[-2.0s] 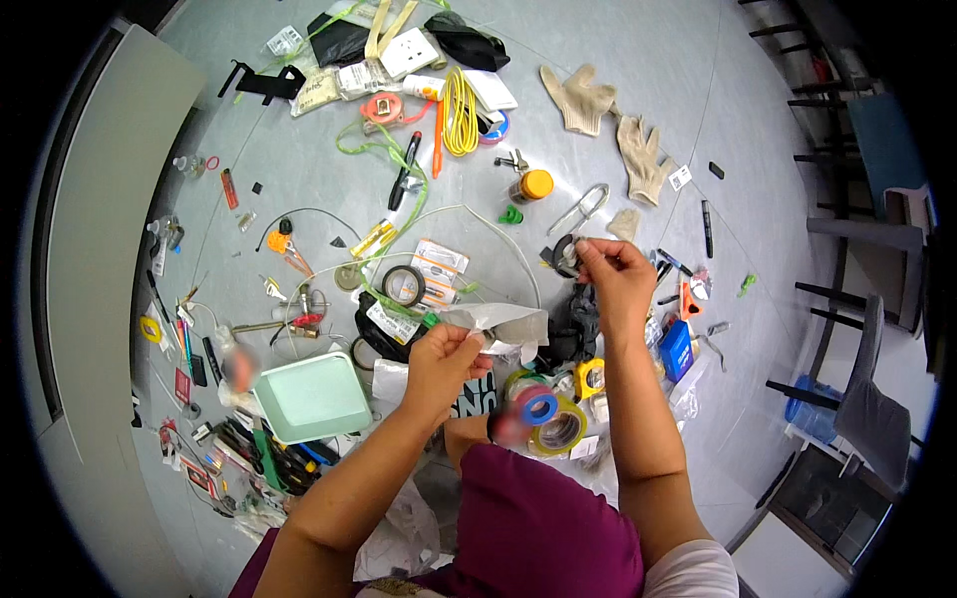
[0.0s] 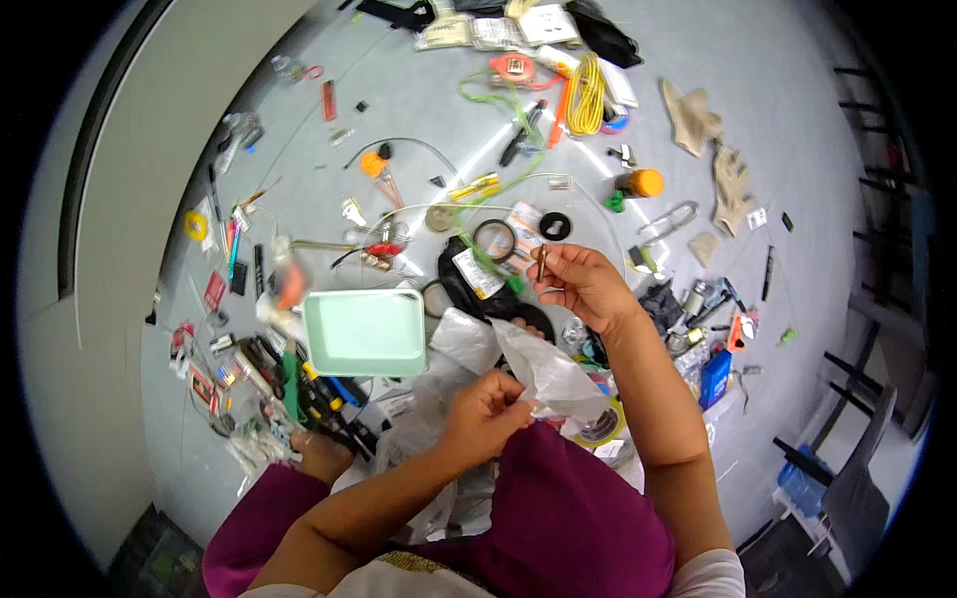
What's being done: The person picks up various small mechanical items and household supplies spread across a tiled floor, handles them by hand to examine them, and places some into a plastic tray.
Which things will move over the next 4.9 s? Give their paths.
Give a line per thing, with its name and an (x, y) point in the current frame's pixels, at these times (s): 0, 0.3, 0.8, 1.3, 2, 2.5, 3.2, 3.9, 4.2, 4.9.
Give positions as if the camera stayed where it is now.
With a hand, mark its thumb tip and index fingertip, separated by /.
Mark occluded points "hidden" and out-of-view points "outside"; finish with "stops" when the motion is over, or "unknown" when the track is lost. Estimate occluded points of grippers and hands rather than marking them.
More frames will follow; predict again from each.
small translucent white plastic bag: (550, 377) (489, 396) (527, 373) (566, 327) (555, 308) (569, 307) (572, 334) (558, 342) (558, 341) (566, 338)
small dark metal bits: (540, 265) (411, 303) (399, 319) stops
small black square piece: (636, 256) (636, 256) (636, 256) (636, 256) (636, 256) (636, 256) (636, 256) (627, 262) (612, 283) (612, 283)
left hand: (528, 403)/(522, 399) (485, 420)/(477, 421) (508, 389)/(502, 392) (548, 355)/(544, 351) (558, 327)/(554, 329) (573, 337)/(563, 334) (543, 363)/(552, 319) (527, 374)/(529, 343) (532, 373)/(533, 343) (537, 367)/(540, 338)
right hand: (550, 255)/(535, 256) (420, 309)/(418, 305) (577, 224)/(578, 223) (568, 198)/(575, 189) (591, 338)/(590, 331) (591, 340)/(595, 334) (645, 279)/(649, 276) (626, 273)/(633, 270) (644, 275)/(648, 273) (644, 258)/(649, 258)

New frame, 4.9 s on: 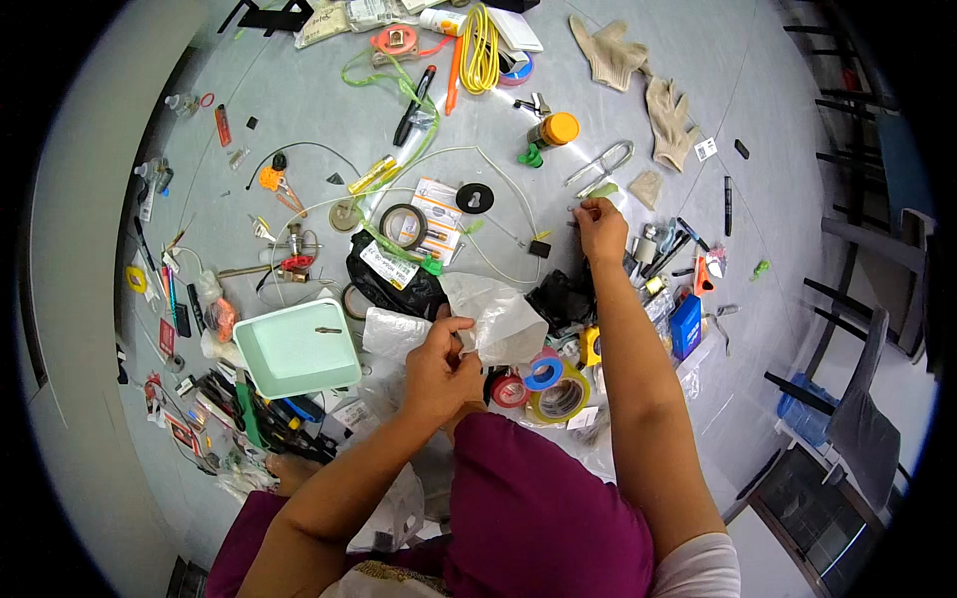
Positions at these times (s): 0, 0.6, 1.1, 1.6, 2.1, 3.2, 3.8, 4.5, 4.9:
black plastic disc: (474, 197) (474, 197) (474, 197) (474, 197) (474, 197) (539, 202) (554, 176) stops
white and orange blister pack: (438, 218) (438, 218) (438, 218) (438, 218) (438, 218) (438, 218) (438, 218) (537, 243) (516, 217)
left hand: (471, 355)/(467, 323) (472, 346)/(467, 315) (475, 347)/(470, 316) (480, 333)/(471, 307) (471, 354)/(464, 328) (477, 337)/(469, 312) (476, 342)/(470, 315) (478, 353)/(474, 327) (471, 357)/(469, 328)
right hand: (580, 211)/(586, 210) (554, 239)/(554, 232) (525, 249)/(529, 248) (527, 320)/(528, 312) (479, 252)/(475, 244) (548, 212)/(550, 202) (539, 198)/(546, 181) (581, 250)/(593, 248) (453, 188)/(455, 174)

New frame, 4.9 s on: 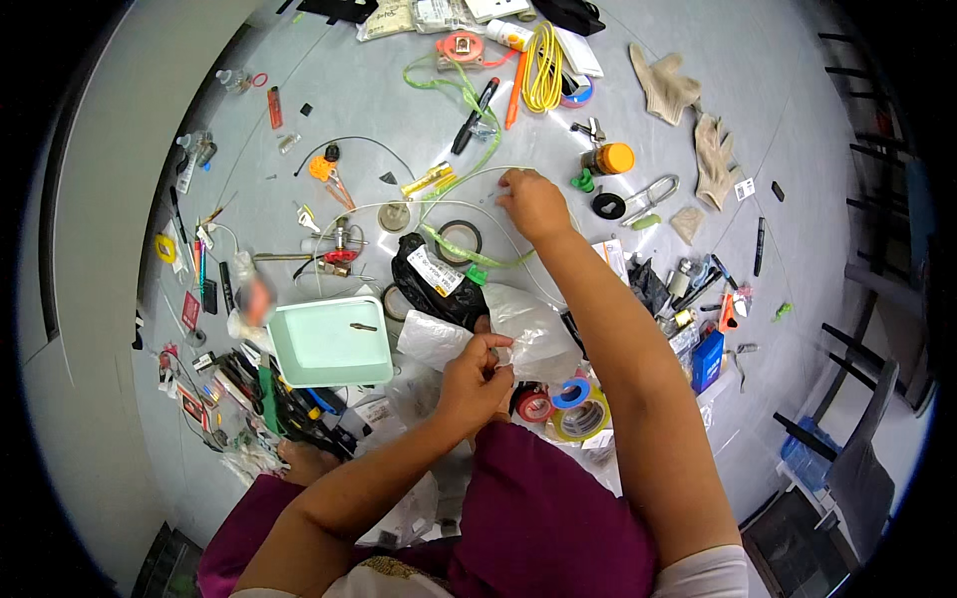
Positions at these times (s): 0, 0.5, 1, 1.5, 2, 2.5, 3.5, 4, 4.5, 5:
small translucent white plastic bag: (532, 335) (533, 332) (540, 330) (528, 315) (532, 329) (443, 327) (321, 317) (328, 322) (438, 318) (454, 284)
black plastic bag with white label: (437, 280) (437, 280) (437, 280) (437, 280) (437, 280) (437, 280) (428, 281) (554, 274) (566, 265) (566, 265)
black tape roll: (458, 242) (458, 242) (458, 242) (458, 242) (458, 242) (458, 242) (458, 242) (458, 242) (502, 245) (501, 249)
left hand: (505, 371)/(505, 342) (509, 368)/(508, 342) (511, 362)/(511, 338) (520, 347)/(514, 324) (512, 361)/(511, 345) (425, 360)/(413, 335) (290, 352)/(269, 310) (299, 356)/(281, 316) (413, 350)/(394, 301) (465, 329)/(442, 295)
right hand: (502, 202)/(505, 189) (493, 204)/(496, 200) (500, 214)/(502, 210) (561, 336)/(563, 329) (557, 297)/(562, 292) (513, 276)/(518, 275) (468, 281)/(469, 258) (571, 261)/(575, 241) (508, 266)/(503, 256) (467, 293)/(473, 252)

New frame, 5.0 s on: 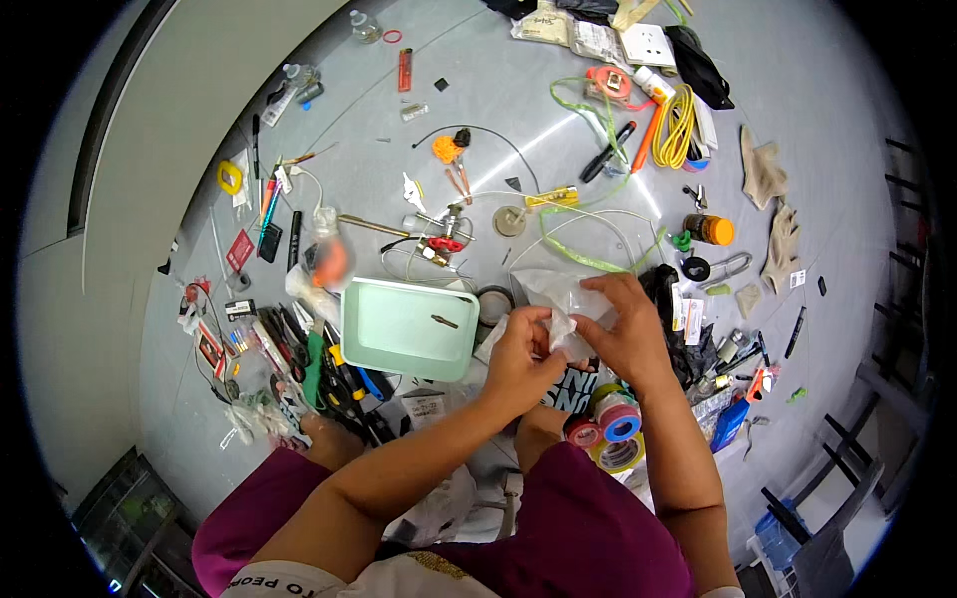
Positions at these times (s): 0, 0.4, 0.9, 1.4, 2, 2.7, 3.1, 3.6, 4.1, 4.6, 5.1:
small translucent white plastic bag: (565, 306) (550, 307) (545, 310) (548, 310) (544, 313) (550, 315) (554, 316) (556, 286) (577, 287) (577, 287) (568, 310)
mint green plastic tray: (410, 329) (408, 349) (426, 377) stops
metallic pen barrel: (371, 226) (371, 226) (371, 226) (371, 226) (367, 226) (422, 259) (441, 270) (491, 261) (559, 295) (614, 291) (638, 263)
thin silver pen refill: hidden hidden (444, 237) (444, 237) (411, 249) (405, 250) (433, 259) (470, 272) (540, 288) (589, 287) hidden
metal valve with red handle: (446, 239) (446, 239) (486, 274) (507, 281) (507, 281) (507, 281) (507, 281) (507, 281) (507, 281) hidden hidden
left hand: (561, 350)/(545, 313) (454, 297)/(437, 292) (464, 277)/(468, 256) (426, 236)/(425, 230) (385, 248)/(373, 262) (410, 278)/(430, 279) (438, 276)/(448, 279) (473, 304)/(475, 300) (511, 315)/(512, 304) (548, 290)/(554, 274) (586, 313)/(584, 296)
right hand: (580, 319)/(594, 283) (574, 338)/(575, 307) (578, 337)/(572, 310) (579, 332)/(574, 307) (576, 336)/(572, 313) (577, 325)/(579, 303) (579, 323)/(586, 303) (577, 326)/(591, 285) (582, 289)/(577, 283) (662, 275)/(643, 283) (675, 272)/(662, 281)

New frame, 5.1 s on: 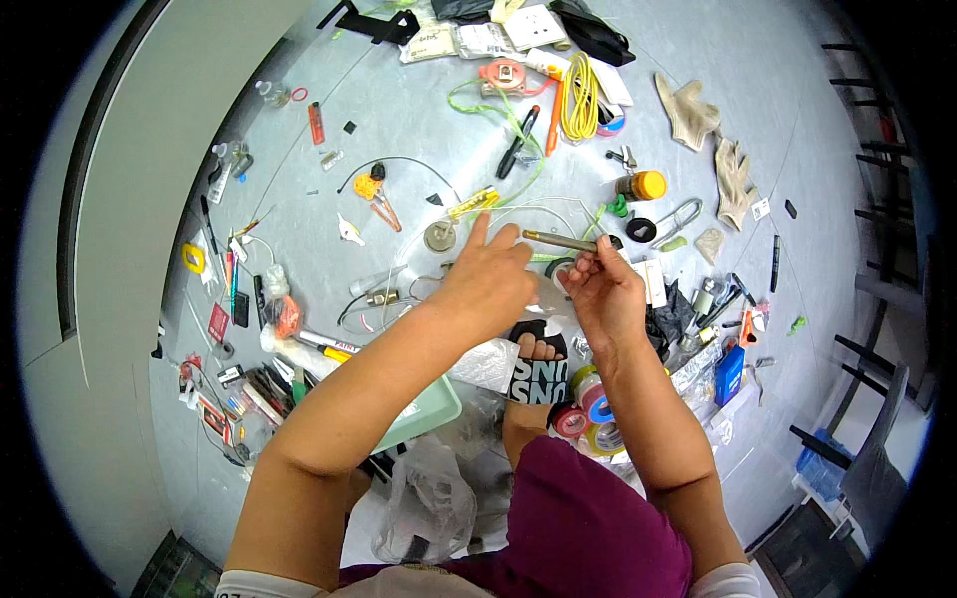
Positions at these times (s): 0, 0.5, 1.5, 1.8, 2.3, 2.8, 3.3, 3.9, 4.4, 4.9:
small translucent white plastic bag: (486, 310) (480, 331) (480, 309) stops
metallic pen barrel: (564, 241) (521, 257) (583, 266) (544, 284) (534, 290) (533, 288) (523, 300) (515, 320) (519, 300) (508, 314)
thin silver pen refill: hidden hidden (479, 313) (488, 315) (478, 325) (483, 321) (480, 330) (496, 330) hidden hidden
left hand: (524, 303)/(520, 287) (467, 305)/(465, 309) (464, 317)/(483, 341) (476, 328)/(489, 333) (484, 337)/(480, 320) (484, 335)/(482, 322) (489, 341)/(484, 324) (493, 341)/(496, 326) (490, 325)/(491, 313) (459, 338)/(460, 315)
right hand: (605, 239)/(593, 252) (577, 256)/(566, 257) (596, 239)/(586, 275) (555, 257)/(549, 291) (540, 272)/(542, 296) (539, 265)/(541, 301) (531, 275)/(537, 306) (522, 303)/(525, 317) (526, 317)/(522, 278) (551, 310)/(548, 293)

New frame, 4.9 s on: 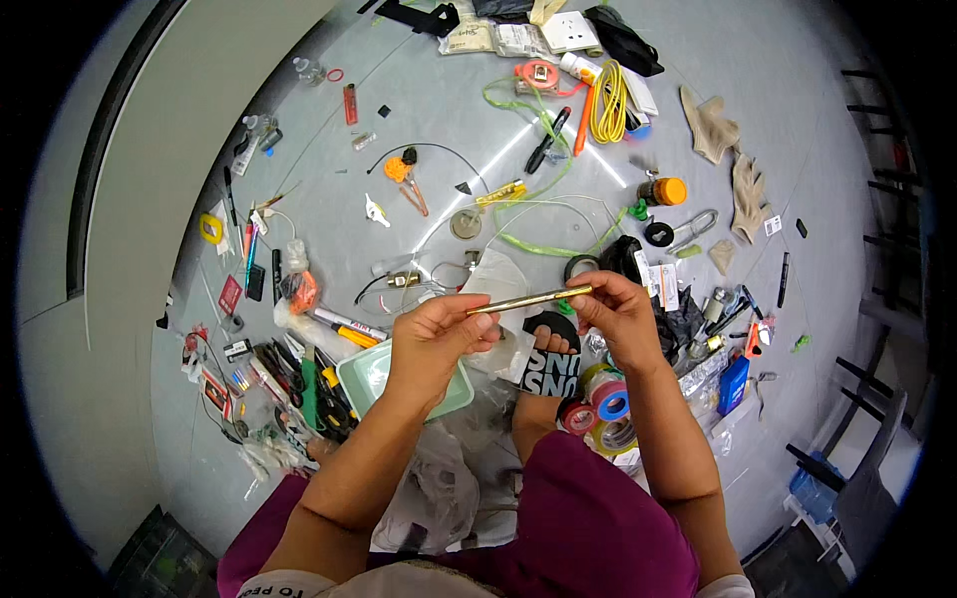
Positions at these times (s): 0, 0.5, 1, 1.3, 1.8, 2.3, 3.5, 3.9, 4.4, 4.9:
metallic pen barrel: (534, 299) (526, 342) (518, 364) (454, 321) (481, 329) (487, 330) (498, 330) (526, 325) (569, 332) (664, 318)
left hand: (484, 319)/(486, 298) (479, 359)/(481, 337) (509, 387)/(521, 376) (461, 323)/(477, 312) (450, 329)/(463, 317) (461, 333)/(471, 317) (468, 335)/(478, 319) (460, 333)/(469, 315) (496, 353)/(504, 336) (425, 379)/(433, 402)
right hand: (574, 300)/(571, 284) (568, 343)/(568, 322) (525, 344)/(514, 333) (511, 350)/(507, 321) (538, 337)/(530, 321) (542, 334)/(535, 321) (557, 333)/(549, 317) (574, 328)/(567, 311) (561, 335)/(546, 325) (641, 301)/(618, 305)

